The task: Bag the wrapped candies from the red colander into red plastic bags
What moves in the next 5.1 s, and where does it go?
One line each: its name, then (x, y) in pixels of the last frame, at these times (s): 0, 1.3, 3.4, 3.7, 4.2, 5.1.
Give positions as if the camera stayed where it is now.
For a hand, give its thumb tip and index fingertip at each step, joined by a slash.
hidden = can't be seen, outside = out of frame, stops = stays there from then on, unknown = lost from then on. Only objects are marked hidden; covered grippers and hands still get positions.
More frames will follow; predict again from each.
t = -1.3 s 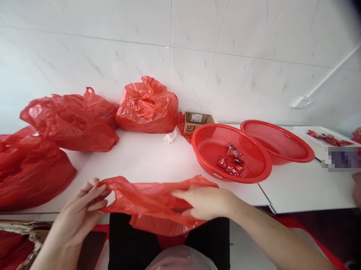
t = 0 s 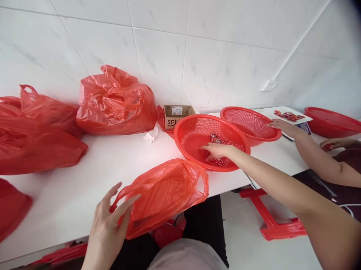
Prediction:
red plastic bag: (162, 195) (162, 192) hidden (150, 191) (147, 192) (143, 193)
small orange-red candy: hidden hidden (216, 157) (209, 149) (166, 168) (162, 177)
red candy packet with black-and-white pattern: hidden (215, 142) (215, 142) (215, 142) (215, 142) (192, 141)
left hand: (129, 206)/(138, 196) (140, 191)/(129, 173) unknown
right hand: (208, 157)/(200, 148) (216, 167)/(212, 162) (220, 165)/(218, 161) (207, 149)/(207, 151) (183, 146)/(180, 143) (193, 141)/(183, 143)

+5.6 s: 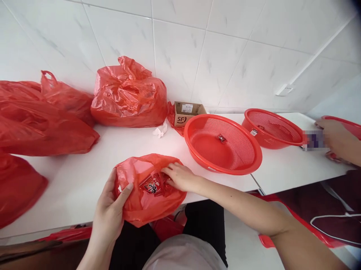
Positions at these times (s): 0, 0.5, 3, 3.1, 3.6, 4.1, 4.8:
red plastic bag: (150, 189) (156, 186) (150, 180) (157, 182) (159, 176) (150, 171) (160, 173)
left hand: (131, 179)/(116, 167) (137, 180)/(120, 165) (56, 108)/(54, 97) (125, 109)/(127, 85) (161, 118)/(154, 141) (156, 123)/(156, 142) (143, 143)/(158, 131)
right hand: (170, 177)/(164, 173) (178, 155)/(171, 155) (204, 107)/(203, 102) (194, 105)/(193, 98) (164, 132)/(164, 122) (161, 138)/(163, 137) (159, 132)/(162, 142)

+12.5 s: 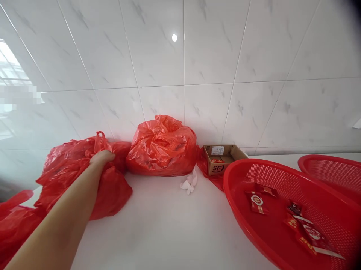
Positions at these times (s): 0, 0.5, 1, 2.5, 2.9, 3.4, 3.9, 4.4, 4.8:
crumpled bundle of red plastic bags: (113, 152) (113, 129) (169, 160) (162, 254) outside stops
red plastic bag: hidden hidden hidden (229, 217) outside outside outside outside outside
left hand: (122, 153)/(119, 149) (99, 125)/(94, 126) (136, 184)/(129, 186) (145, 231)/(152, 212) (148, 244)/(147, 233) outside outside outside (169, 259)/(179, 232)

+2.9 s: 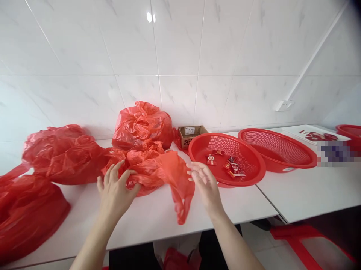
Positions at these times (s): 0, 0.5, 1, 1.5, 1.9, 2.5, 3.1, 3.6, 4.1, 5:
red plastic bag: (177, 180) (180, 213) (183, 203) (188, 200) (180, 196) (181, 204) (182, 200) (196, 210) (197, 211) (199, 212)
red candy packet with round emblem: (211, 159) (211, 159) (211, 159) (211, 159) (211, 159) (211, 159) (211, 159) (209, 158) (202, 153) (199, 211)
left hand: (137, 179)/(136, 175) (152, 210)/(164, 210) (159, 228)/(161, 208) (175, 201)/(179, 199) (152, 190)/(159, 179) (166, 194)/(152, 173) (149, 211)/(146, 182) (167, 206)/(163, 186) unknown
right hand: (193, 173)/(192, 164) (195, 198)/(186, 187) (206, 197)/(198, 190) (192, 210)/(185, 209) (205, 212)/(198, 186) (177, 224)/(175, 231) (204, 215)/(192, 190) (206, 158)/(203, 152) (201, 158)/(199, 158) (219, 155)/(219, 152)

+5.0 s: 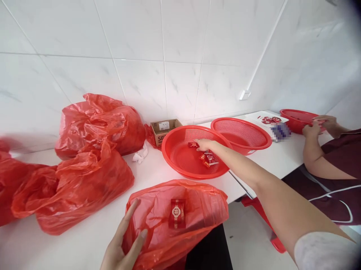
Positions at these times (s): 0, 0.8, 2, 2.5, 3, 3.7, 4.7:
dark red candy packet with gold print: (193, 145) (162, 189) (163, 220) (163, 224) (163, 223) (163, 223) (161, 228)
small red candy with yellow lettering: hidden hidden (191, 163) (161, 213) stops
small red candy with yellow lettering: hidden hidden hidden hidden hidden (195, 169) (171, 195)
left hand: (144, 222)/(136, 200) (141, 212)/(133, 194) (138, 224)/(132, 200) (140, 226)/(134, 199) (140, 225)/(133, 200) (140, 227)/(132, 201) (140, 232)/(132, 204)
right hand: (194, 149)/(194, 145) (172, 183)/(176, 189) (192, 164)/(189, 161) (182, 160)/(178, 158) (199, 165)/(196, 161) (201, 178)/(198, 177) (209, 170)/(204, 162)

